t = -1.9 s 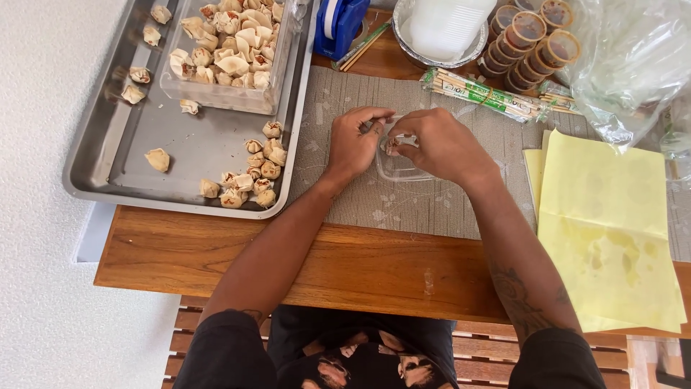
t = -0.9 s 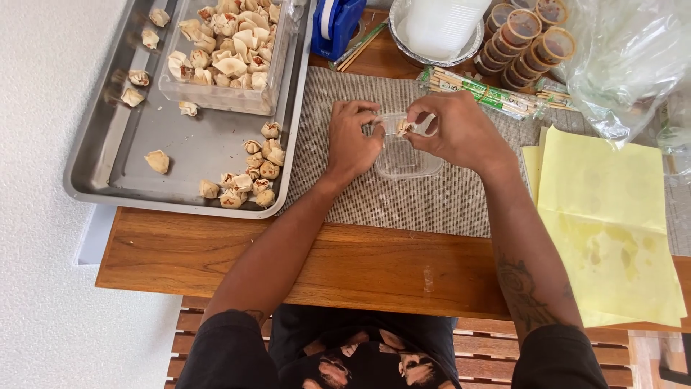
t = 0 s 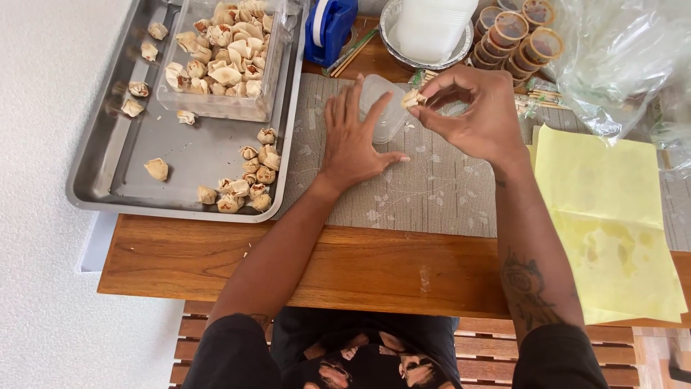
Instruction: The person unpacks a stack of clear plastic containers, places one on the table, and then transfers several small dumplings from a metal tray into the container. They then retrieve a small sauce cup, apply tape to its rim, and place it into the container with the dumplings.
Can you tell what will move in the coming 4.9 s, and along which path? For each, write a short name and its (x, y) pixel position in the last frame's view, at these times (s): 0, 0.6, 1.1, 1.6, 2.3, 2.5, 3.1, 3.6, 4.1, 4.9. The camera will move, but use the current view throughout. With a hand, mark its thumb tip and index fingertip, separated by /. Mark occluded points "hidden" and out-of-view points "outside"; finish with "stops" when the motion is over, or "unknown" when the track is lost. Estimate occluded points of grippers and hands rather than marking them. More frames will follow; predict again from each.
small clear plastic container: (383, 108) (403, 152) (414, 158) (406, 144) stops
small dumpling: (412, 99) (399, 118) (406, 117) (389, 156) stops
small dumpling: (157, 169) (157, 169) (157, 169) (157, 169) (157, 169) (157, 169) (157, 169) (152, 159) (352, 109) (192, 170)
left hand: (411, 158)/(389, 90) (356, 107)/(375, 130) (388, 141)/(392, 121) (378, 127)/(386, 117) (363, 112)/(364, 91) (353, 112)/(361, 86) (349, 110)/(334, 63) (353, 106)/(345, 63) (368, 120)/(369, 88) (368, 111)/(374, 88)
right hand: (410, 108)/(421, 96) (403, 126)/(397, 109) (416, 120)/(407, 105) (395, 157)/(379, 151) (401, 137)/(389, 127) (364, 137)/(356, 138) (182, 181)/(180, 169) (148, 171)/(136, 153) (348, 127)/(341, 93) (190, 175)/(175, 161)

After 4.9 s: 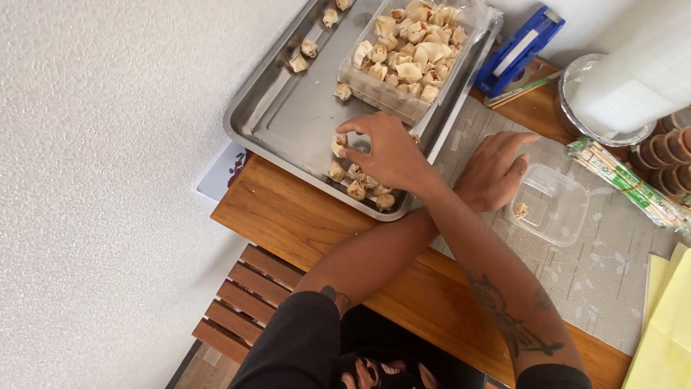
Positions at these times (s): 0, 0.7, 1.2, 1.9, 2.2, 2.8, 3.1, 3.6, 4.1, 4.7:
small dumpling: (337, 171) (352, 148) (578, 170) (555, 201) (541, 195) (521, 207) stops
small dumpling: (409, 138) (409, 138) (409, 138) (409, 138) (409, 138) (409, 138) (409, 138) (409, 138) (409, 138) (395, 144)
left hand: (520, 156)/(537, 136) (512, 149)/(530, 121) (522, 158)/(534, 119) (519, 159)/(535, 122) (526, 172)/(535, 161) (525, 167)/(530, 162) (525, 166)/(532, 162) (532, 158)/(540, 149) (520, 163)/(524, 143) (517, 166)/(533, 154)
right hand: (342, 150)/(335, 132) (354, 150)/(337, 133) (551, 171)/(581, 149) (549, 214)/(539, 194) (543, 200)/(525, 184) (553, 210)/(535, 187) (548, 226)/(530, 190) (546, 219)/(533, 184) (431, 156)/(423, 151) (407, 149)/(397, 154)

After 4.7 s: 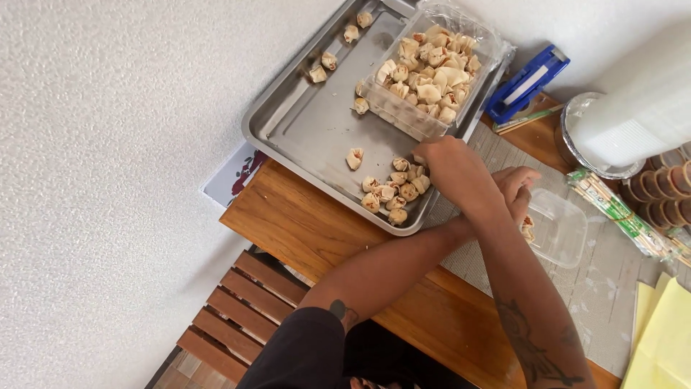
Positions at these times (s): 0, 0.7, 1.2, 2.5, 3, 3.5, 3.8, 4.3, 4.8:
small clear plastic container: (552, 228) (548, 233) (567, 224) (561, 233) (552, 245) (559, 247) (559, 246) (555, 236) (554, 233)
small dumpling: (417, 158) (530, 192) (603, 213) (613, 208) (598, 195) (627, 198) (639, 199) (632, 224) (586, 226)
left hand: (526, 188)/(542, 178) (533, 199)/(534, 205) (527, 186)/(548, 175) (530, 196)/(545, 190) (531, 197)/(541, 200) (536, 201)/(547, 201) (534, 200)/(547, 201) (524, 192)/(535, 190) (524, 189)/(535, 187)
right hand: (429, 164)/(418, 168) (517, 205)/(520, 176) (584, 220)/(583, 200) (581, 215)/(579, 192) (560, 200)/(571, 181) (575, 199)/(587, 181) (583, 197)/(590, 179) (565, 223)/(565, 202) (541, 228)/(530, 213)

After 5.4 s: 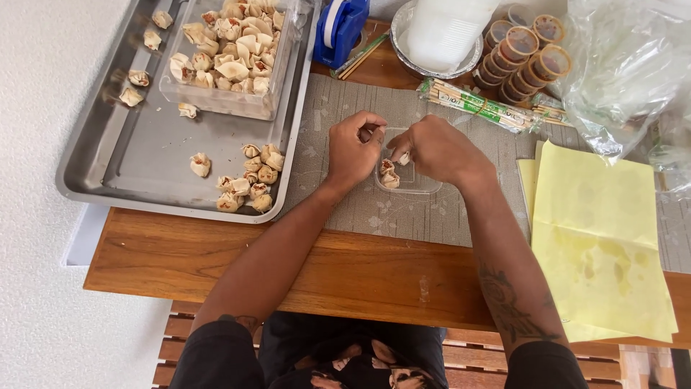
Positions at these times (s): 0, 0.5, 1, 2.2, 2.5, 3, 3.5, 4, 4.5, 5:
small clear plastic container: (409, 162) (409, 161) (409, 158) (407, 177) (408, 194) (409, 196) (409, 192) (409, 191) (411, 170) (411, 165)
left hand: (381, 129)/(387, 125) (380, 130)/(386, 124) (368, 126)/(373, 95) (388, 135)/(394, 122) (389, 141)/(401, 138) (400, 162)/(407, 152) (397, 159)/(405, 155) (396, 159)/(406, 154) (404, 134)/(398, 112) (410, 187)/(418, 132)
right hand: (409, 157)/(391, 157) (401, 159)/(392, 149) (402, 115)/(406, 116) (440, 141)/(436, 136) (430, 144)/(420, 130) (438, 147)/(430, 137) (434, 143)/(427, 127) (433, 143)/(437, 106) (436, 143)/(431, 117) (435, 151)/(436, 126)

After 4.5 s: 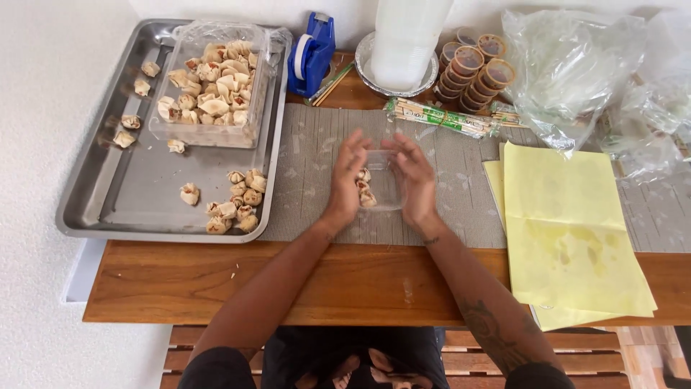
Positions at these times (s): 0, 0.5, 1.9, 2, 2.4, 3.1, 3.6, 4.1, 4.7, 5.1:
small clear plastic container: (379, 180) (381, 177) (382, 195) stops
small lidded sauce cup: (491, 45) (491, 45) (491, 45) (491, 45) (491, 45) (494, 45) (491, 46) (493, 9) (385, 129) (379, 126)
left hand: (364, 148)/(362, 130) (382, 197)/(383, 147) (347, 147)/(345, 156) (344, 149)/(347, 145) (334, 145)/(345, 142) (339, 153)/(345, 144) (338, 156)/(346, 145) (353, 148)/(358, 133) (354, 138)/(362, 130) (369, 108)/(385, 118)
right hand: (398, 154)/(394, 132) (402, 163)/(400, 140) (459, 101)/(448, 136) (464, 55)/(459, 93) (476, 24)/(478, 20) (492, 55)/(487, 28) (489, 61)/(482, 33) (488, 17)/outside (375, 141)/(374, 106) (387, 104)/(379, 131)

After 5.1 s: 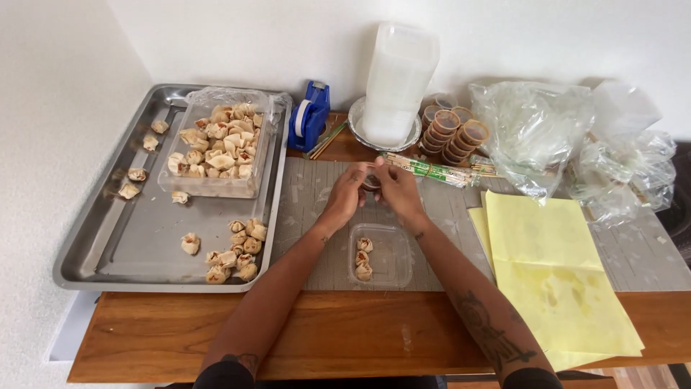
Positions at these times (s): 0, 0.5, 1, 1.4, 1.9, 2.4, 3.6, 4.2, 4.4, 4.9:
small lidded sauce cup: (371, 178) (368, 179) (366, 174) (369, 174) (375, 179) (364, 179) (375, 184) (378, 192) stops
blue tape dispenser: (309, 117) (309, 117) (309, 117) (309, 117) (309, 117) (309, 117) (306, 101) (316, 197) stops
left hand: (363, 163)/(376, 171) (357, 153)/(368, 174) (372, 163)/(372, 173) (358, 154)/(366, 176) (363, 161)/(368, 179) (354, 159)/(356, 177) (316, 104)/(302, 84) (329, 209)/(314, 188) (339, 214)/(312, 178) (325, 217)/(307, 181)
right hand: (378, 159)/(371, 182) (367, 174)/(369, 197) (368, 167)/(368, 193) (382, 161)/(364, 196) (382, 158)/(369, 191) (396, 160)/(378, 180) (362, 190)/(363, 168) (364, 168)/(362, 168) (342, 162)/(344, 177) (318, 173)/(322, 183)

